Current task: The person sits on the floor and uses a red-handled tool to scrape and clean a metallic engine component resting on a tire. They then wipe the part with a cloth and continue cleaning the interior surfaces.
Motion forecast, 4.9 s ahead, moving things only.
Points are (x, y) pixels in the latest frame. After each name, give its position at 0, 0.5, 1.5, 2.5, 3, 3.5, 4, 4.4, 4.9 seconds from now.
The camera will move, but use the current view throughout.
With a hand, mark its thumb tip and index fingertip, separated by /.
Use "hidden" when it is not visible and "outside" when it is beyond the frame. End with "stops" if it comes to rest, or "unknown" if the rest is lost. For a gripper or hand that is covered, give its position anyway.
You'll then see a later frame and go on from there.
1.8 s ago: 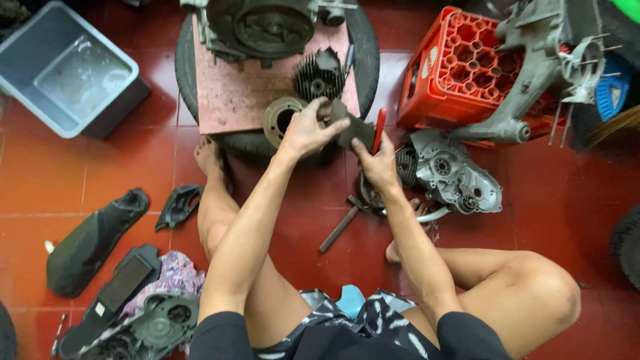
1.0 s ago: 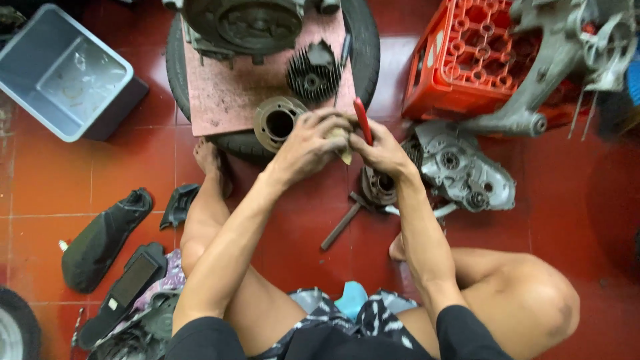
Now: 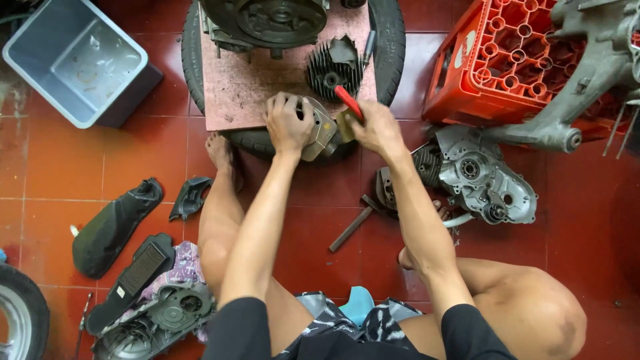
red-handled brush: (352, 105) (353, 111) (382, 141) (343, 179) stops
olive and dark gray abrasive cloth: (346, 124) (344, 132) (360, 146) (341, 137) (344, 128) (339, 130) (341, 130) (345, 125) (342, 123)
left hand: (306, 101)/(301, 108) (301, 102)/(298, 108) (300, 101)/(300, 109) (300, 97)/(301, 108) (293, 106)/(295, 114) (293, 104)/(298, 115) (296, 106)/(299, 117) stops
right hand: (349, 121)/(354, 116) (346, 127)/(346, 117) (369, 136)/(370, 136) (324, 128)/(337, 126) (332, 124)/(342, 120) (325, 136)/(339, 125) (325, 141)/(336, 126) (325, 127)/(338, 119) (329, 130)/(340, 114)

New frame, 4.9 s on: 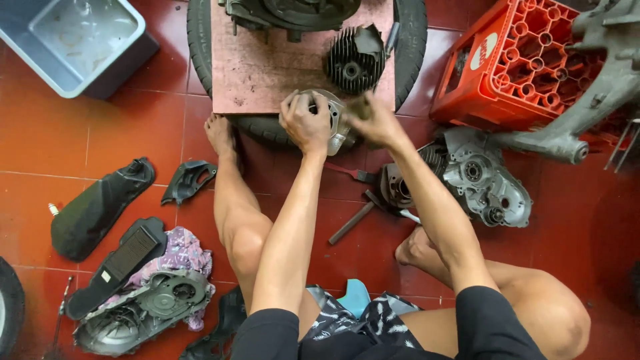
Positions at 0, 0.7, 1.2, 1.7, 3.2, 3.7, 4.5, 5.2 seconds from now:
olive and dark gray abrasive cloth: (355, 115) (355, 129) (354, 123) (358, 121) (350, 144) (350, 142) (348, 146) (345, 149)
left hand: (313, 96)/(316, 107) (322, 95)/(321, 110) (328, 100)/(324, 111) (327, 96)/(324, 110) (333, 96)/(326, 109) (334, 96)/(326, 111) (337, 94)/(326, 113) (331, 93)/(324, 115)
right hand: (341, 121)/(354, 105) (345, 141)/(356, 120) (344, 126)/(354, 117) (345, 118)/(356, 111) (339, 127)/(346, 119) (344, 124)/(344, 116) (341, 122)/(344, 117) (341, 130)/(350, 129)

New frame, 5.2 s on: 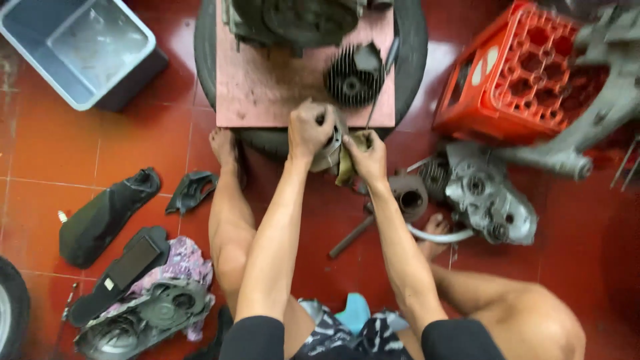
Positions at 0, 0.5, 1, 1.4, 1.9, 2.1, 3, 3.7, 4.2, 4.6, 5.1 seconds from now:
right hand: (344, 140)/(353, 138) (345, 138)/(355, 135) (342, 128)/(355, 128) (345, 140)/(354, 142) (342, 129)/(353, 130) (346, 126)/(355, 128) (344, 129)/(349, 130) (345, 133)/(354, 127) (343, 126)/(350, 126) (345, 126)/(354, 118) (347, 134)/(358, 120)

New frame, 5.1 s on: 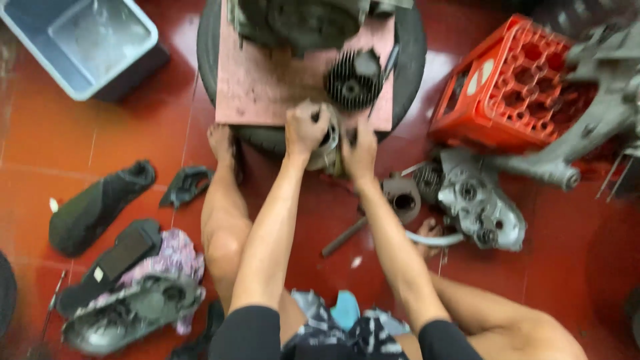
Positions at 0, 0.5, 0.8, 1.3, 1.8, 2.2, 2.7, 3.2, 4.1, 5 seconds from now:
olive and dark gray abrasive cloth: (342, 152) (345, 153) (344, 153) (346, 145) (350, 154) (352, 151) (352, 149) (352, 148) (353, 151) (348, 163)
left hand: (324, 105)/(321, 122) (326, 95)/(324, 111) stops
right hand: (342, 132)/(354, 119) (345, 136)/(349, 132) (342, 128)/(350, 131) (344, 115)/(351, 116) (345, 133)/(349, 130) (345, 130)/(351, 126) (345, 126)/(347, 120) (344, 126)/(346, 120) (346, 130)/(346, 123) (344, 142)/(357, 141)

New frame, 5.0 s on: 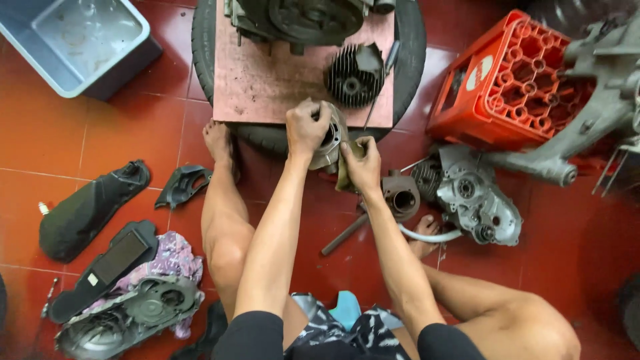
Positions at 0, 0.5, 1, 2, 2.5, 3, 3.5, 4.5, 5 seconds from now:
olive and dark gray abrasive cloth: (346, 167) (345, 175) (344, 174) (335, 178) stops
right hand: (341, 146)/(354, 145) (346, 147)/(355, 151) (350, 143)/(366, 148) (339, 156)/(356, 158) (333, 157)/(359, 150) (333, 156)/(362, 144) (332, 156)/(363, 142) (332, 163)/(361, 138) (334, 159)/(365, 132)

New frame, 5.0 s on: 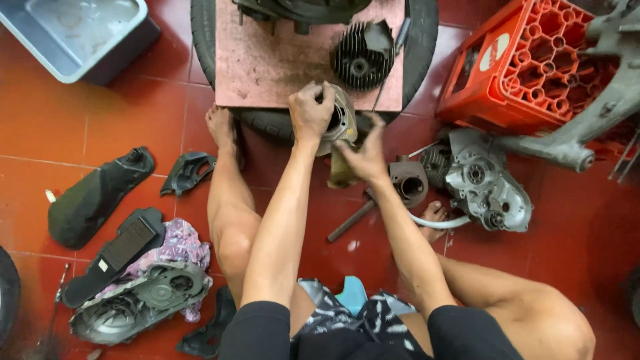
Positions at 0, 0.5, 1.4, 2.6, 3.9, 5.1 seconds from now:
olive and dark gray abrasive cloth: (343, 164) (340, 167) (345, 155) (342, 161) (335, 167) (350, 149)
right hand: (337, 142)/(369, 112) (331, 148)/(362, 119) (351, 132)/(387, 109) (330, 145)/(360, 111) (325, 151)/(356, 116) (356, 122)/(397, 93)

